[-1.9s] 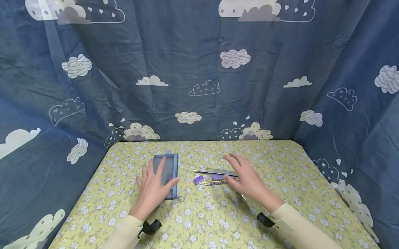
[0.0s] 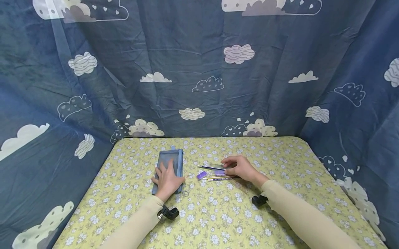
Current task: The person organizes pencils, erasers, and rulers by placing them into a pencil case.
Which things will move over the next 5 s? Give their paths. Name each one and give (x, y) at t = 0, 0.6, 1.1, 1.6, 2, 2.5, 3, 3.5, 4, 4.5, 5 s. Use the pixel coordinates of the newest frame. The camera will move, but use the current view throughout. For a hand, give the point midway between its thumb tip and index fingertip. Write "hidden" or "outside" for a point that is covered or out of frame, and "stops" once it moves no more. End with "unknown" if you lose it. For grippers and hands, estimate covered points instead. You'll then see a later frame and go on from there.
blue mesh pencil case: (171, 169) (172, 169) (175, 167) (176, 166) (176, 166) (175, 167) (177, 167) (178, 167) (182, 168) (184, 168) (187, 169)
dark blue pencil: (218, 169) (220, 167) (221, 167) (221, 166) (221, 166) (223, 167) (225, 163) (225, 161) (222, 161) (219, 162) (217, 163)
right hand: (228, 166) (229, 164) (233, 167) (234, 167) (235, 166) (238, 167) (240, 166) (239, 166) (233, 167) (227, 170) (225, 169)

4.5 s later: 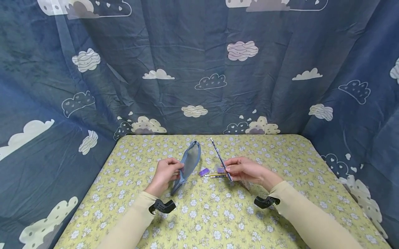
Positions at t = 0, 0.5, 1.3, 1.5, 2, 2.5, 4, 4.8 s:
dark blue pencil: (221, 160) (220, 160) (214, 159) (210, 161) (204, 163) (202, 161) hidden hidden
right hand: (230, 167) (227, 166) (222, 163) (217, 164) (211, 164) (208, 161) (203, 163) (209, 158)

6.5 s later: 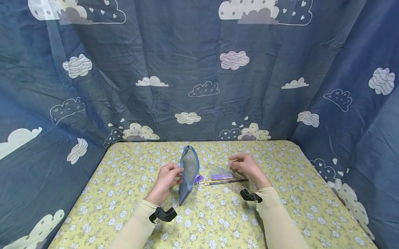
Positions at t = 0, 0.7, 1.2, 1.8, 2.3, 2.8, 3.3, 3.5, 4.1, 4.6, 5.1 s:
clear straight ruler: (222, 169) (222, 169) (222, 169) (222, 170) (223, 170) (224, 171) (224, 170) (222, 169) (219, 167) (214, 163) (214, 165)
right hand: (235, 160) (235, 168) (235, 171) (235, 171) (237, 171) (239, 174) (238, 174) (237, 173) (231, 168) (226, 167) (227, 171)

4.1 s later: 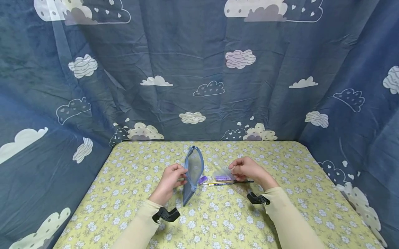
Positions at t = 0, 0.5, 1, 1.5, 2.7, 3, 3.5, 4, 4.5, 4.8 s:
clear straight ruler: (224, 167) (219, 164) (219, 166) (214, 167) (201, 169) (198, 169) (197, 170) (196, 171) hidden hidden
right hand: (236, 169) (231, 168) (231, 172) (227, 171) (209, 165) (207, 164) (204, 165) (203, 167) (206, 163) (211, 158)

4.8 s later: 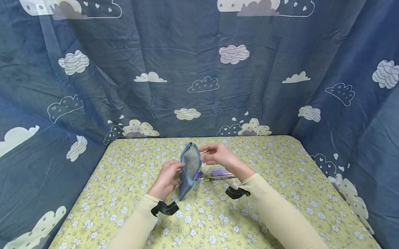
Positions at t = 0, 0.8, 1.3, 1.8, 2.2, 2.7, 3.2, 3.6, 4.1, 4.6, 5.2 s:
right hand: (206, 154) (216, 152) (223, 155) (226, 161) (227, 162) (228, 164) (228, 165) (229, 166) (231, 165) (232, 164) (234, 161)

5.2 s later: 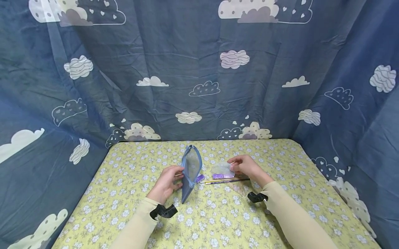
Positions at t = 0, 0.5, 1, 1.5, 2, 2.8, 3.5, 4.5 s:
translucent plastic protractor: (222, 168) (223, 167) (225, 165) (226, 164) (226, 163) (224, 162) (220, 160) (215, 159)
right hand: (235, 164) (235, 164) (237, 163) (238, 162) (237, 162) (236, 160) (232, 159) (228, 157)

